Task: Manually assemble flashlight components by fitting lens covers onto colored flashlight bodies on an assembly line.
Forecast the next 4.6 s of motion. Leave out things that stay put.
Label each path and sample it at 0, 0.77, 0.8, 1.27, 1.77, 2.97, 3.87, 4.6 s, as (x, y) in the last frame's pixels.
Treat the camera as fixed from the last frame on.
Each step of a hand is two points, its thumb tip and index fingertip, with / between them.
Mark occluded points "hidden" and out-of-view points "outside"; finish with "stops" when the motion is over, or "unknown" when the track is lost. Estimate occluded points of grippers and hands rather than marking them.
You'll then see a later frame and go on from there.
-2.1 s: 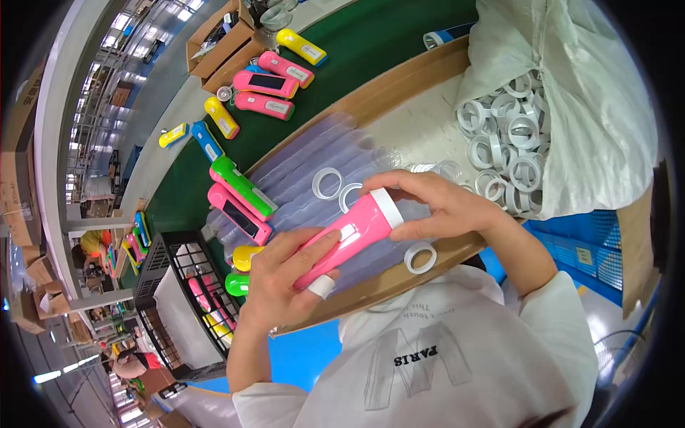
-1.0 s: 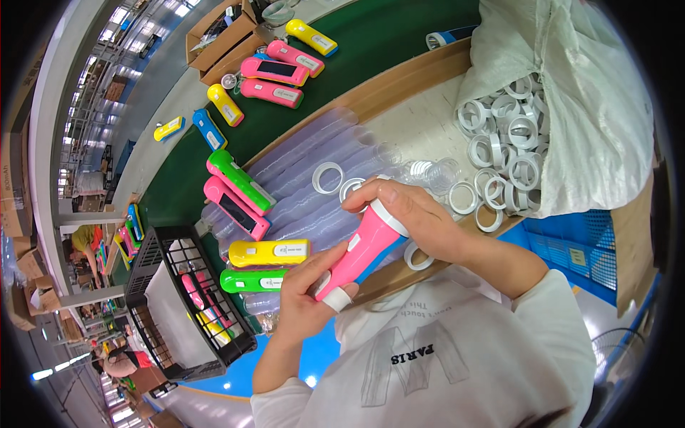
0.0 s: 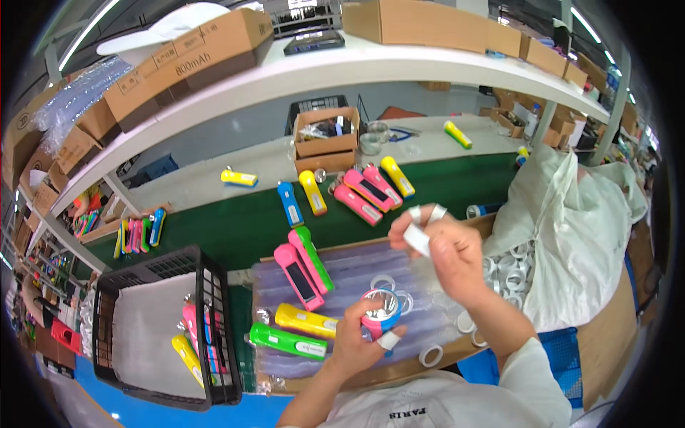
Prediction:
pink and blue flashlight: (380, 319) (365, 320) (367, 320) (360, 326) (378, 321) (402, 337) (433, 321) (419, 317)
white lens ring: (417, 240) hidden hidden hidden hidden (429, 304) (435, 302) (442, 300)
left hand: (402, 331)/(374, 303) (387, 323)/(356, 296) (387, 322)/(357, 295) (380, 330)/(349, 301) (395, 335)/(360, 300) (417, 331)/(407, 302) (414, 351)/(401, 320) (411, 337)/(414, 313)
right hand: (431, 237)/(412, 251) (213, 6)/(235, 16) (213, 9)/(238, 15) (186, 26)/(218, 29) (396, 171)/(379, 137) (434, 293)/(422, 299) (439, 290)/(418, 291) (441, 303)/(423, 294)

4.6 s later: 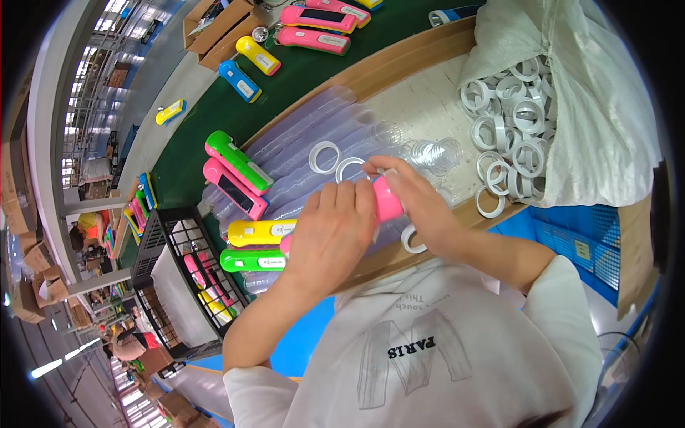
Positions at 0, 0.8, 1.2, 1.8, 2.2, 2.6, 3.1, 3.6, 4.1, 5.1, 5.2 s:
pink and blue flashlight: (359, 214) (359, 180) (369, 186) outside outside outside outside outside outside (360, 23) (362, 16)
white lens ring: (390, 178) (386, 153) (383, 126) outside outside outside outside outside outside outside outside
yellow and blue flashlight: outside outside outside outside outside (258, 65) (260, 71) stops
pink and yellow flashlight: (340, 9) (340, 9) (340, 9) (340, 9) (318, 16) (289, 38) (238, 90) stops
pink and yellow flashlight with solar panel: (318, 18) (318, 18) (318, 18) (318, 18) (318, 18) (224, 97) (217, 106) stops
yellow and pink flashlight: (258, 56) (258, 56) (258, 56) (258, 56) (258, 56) (211, 91) (193, 95) stops
blue and yellow flashlight: (240, 81) (240, 81) (240, 81) (240, 81) (240, 81) (198, 117) (180, 128) stops
yellow flashlight with solar panel: hidden hidden hidden hidden hidden (241, 72) (218, 88) stops
white lens ring: hidden hidden hidden hidden hidden hidden (427, 83) (428, 91) (419, 95) (431, 86) (429, 86)
clear round lens: hidden hidden hidden hidden hidden hidden hidden hidden (418, 93) (431, 86) (429, 86)
left hand: (373, 229)/(364, 196) (380, 196)/(360, 151) (369, 147)/(395, 163) outside (373, 15)/(361, 7) (280, 87)/(271, 78) (349, 128)/(363, 120) (341, 126)/(351, 120) (404, 79)/(408, 77) (299, 46)/(348, 60) (312, 36)/(351, 51)
right hand: (392, 180)/(370, 164) (375, 134)/(357, 148) (404, 112)/(377, 110) (406, 129)/(410, 126) (408, 136)/(408, 130) (468, 111)/(464, 99) (448, 56)/(423, 75) (442, 66)/(424, 84) (436, 71)/(409, 88) (450, 66)/(437, 88) (450, 65)/(433, 86)

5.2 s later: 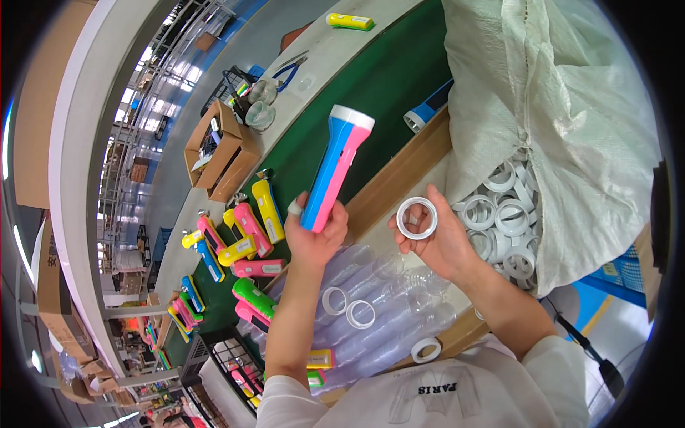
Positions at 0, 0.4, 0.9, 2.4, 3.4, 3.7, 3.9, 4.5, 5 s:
pink and blue flashlight: (334, 171) (315, 189) stops
white lens ring: (352, 117) (312, 157) stops
yellow and blue flashlight: (268, 210) (268, 210) (268, 210) (335, 284) (323, 345) (351, 350) (347, 417) (367, 412) (371, 329)
white lens ring: (416, 217) (411, 217) (397, 244) (402, 229) (391, 266) (393, 281) (395, 282) (400, 283) (403, 285)
clear round lens: (416, 217) (410, 220) (391, 253) hidden hidden hidden hidden hidden hidden
left hand: (297, 190)/(337, 199) (408, 251)/(408, 214) (384, 255)/(374, 245) (327, 313)/(319, 272) (313, 377)/(313, 349) (341, 379)/(345, 352) (333, 422)/(355, 381) (365, 399)/(375, 407) (360, 351)/(365, 335)
right hand: (434, 183)/(420, 217) (429, 187)/(402, 210) (399, 216)/(383, 249) (409, 206)/(380, 227) (384, 250)/(358, 272) (389, 302)/(360, 292) outside/(374, 419) (404, 426)/(376, 404) (378, 277)/(364, 289)

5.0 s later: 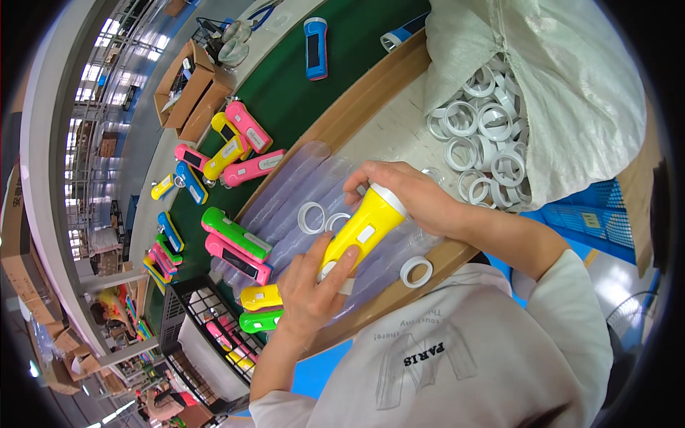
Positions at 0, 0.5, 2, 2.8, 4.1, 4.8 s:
yellow and blue flashlight: (361, 233) (384, 261) (345, 68) stops
pink and yellow flashlight: (248, 126) (248, 126) (248, 126) (256, 103) (279, 215) (334, 313)
white lens ring: (389, 198) (382, 205) (309, 82) stops
white lens ring: hidden hidden (448, 158) (362, 159) (357, 165) (417, 287)
left hand: (347, 271)/(353, 244) (425, 303)/(404, 267) (356, 195)/(357, 175) (287, 119)/(273, 105) (219, 241)/(241, 222) (332, 333)/(327, 282)
right hand: (366, 169)/(350, 190) (382, 210)/(371, 194) (450, 187)/(458, 172) (366, 184)/(355, 130) (365, 194)/(359, 148) (410, 317)/(364, 273)

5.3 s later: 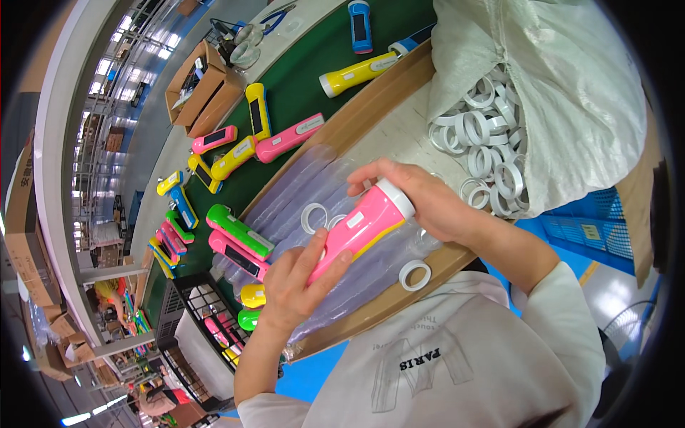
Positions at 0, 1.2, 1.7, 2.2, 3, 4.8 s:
pink and yellow flashlight: (359, 230) (366, 229) (371, 243) (388, 269) (397, 274) (395, 298)
white lens ring: (396, 198) (387, 188) (387, 189) (389, 208) (403, 219) (401, 239)
left hand: (325, 261)/(350, 247) (348, 270)/(349, 236) (334, 265)/(371, 252) (403, 316)/(412, 272) (402, 329)/(428, 281) (403, 335)/(422, 300)
right hand: (381, 163)/(353, 183) (382, 172)/(371, 197) (401, 172)/(368, 163) (408, 201)/(404, 200) (428, 205)/(408, 202) (423, 233)/(413, 233)

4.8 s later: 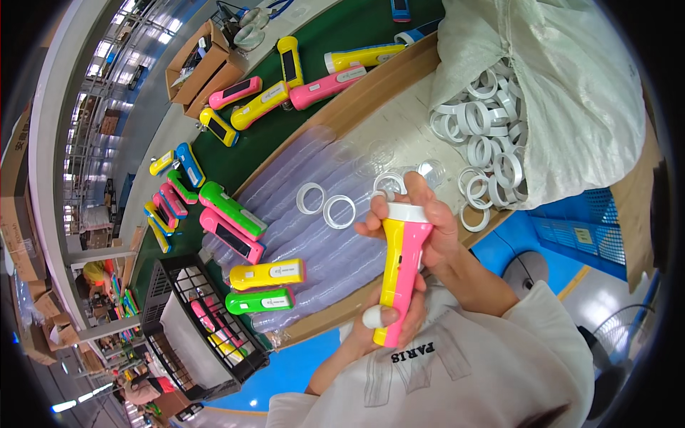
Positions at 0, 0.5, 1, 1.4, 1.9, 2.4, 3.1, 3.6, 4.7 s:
pink and yellow flashlight: (399, 274) (373, 211) (351, 30) (384, 8) stops
pink and yellow flashlight with solar panel: (259, 105) (259, 105) (259, 105) (251, 100) (244, 111) stops
pink and green flashlight: (326, 87) (326, 87) (326, 87) (326, 87) (326, 87) (326, 87) (313, 105) (301, 75) (329, 136)
yellow flashlight with solar panel: (290, 63) (290, 63) (290, 63) (291, 57) (268, 88) stops
white lens ring: (408, 213) (386, 152) outside outside outside outside outside outside hidden
white lens ring: hidden hidden hidden hidden (430, 141) (413, 142) (420, 129) (398, 144) (396, 154)
white lens ring: hidden hidden hidden (448, 128) (413, 136) (421, 139) (431, 143) stops
clear round lens: hidden hidden hidden hidden hidden (387, 130) (421, 129) hidden hidden
left hand: (403, 317)/(422, 283) (339, 238)/(380, 218) (320, 43)/(322, 41) (300, 94)/(299, 85) (373, 157)/(377, 139) (370, 128)/(371, 124) (312, 111)/(303, 99) (288, 72)/(285, 56) (364, 149)/(333, 123)
right hand: (429, 208)/(418, 211) (420, 147)/(395, 147) (457, 135)/(454, 116) (464, 136)/(455, 125) (435, 159)/(415, 117) (413, 164)/(414, 120) (435, 134)/(406, 110) (415, 117)/(384, 129) (416, 129)/(384, 137)

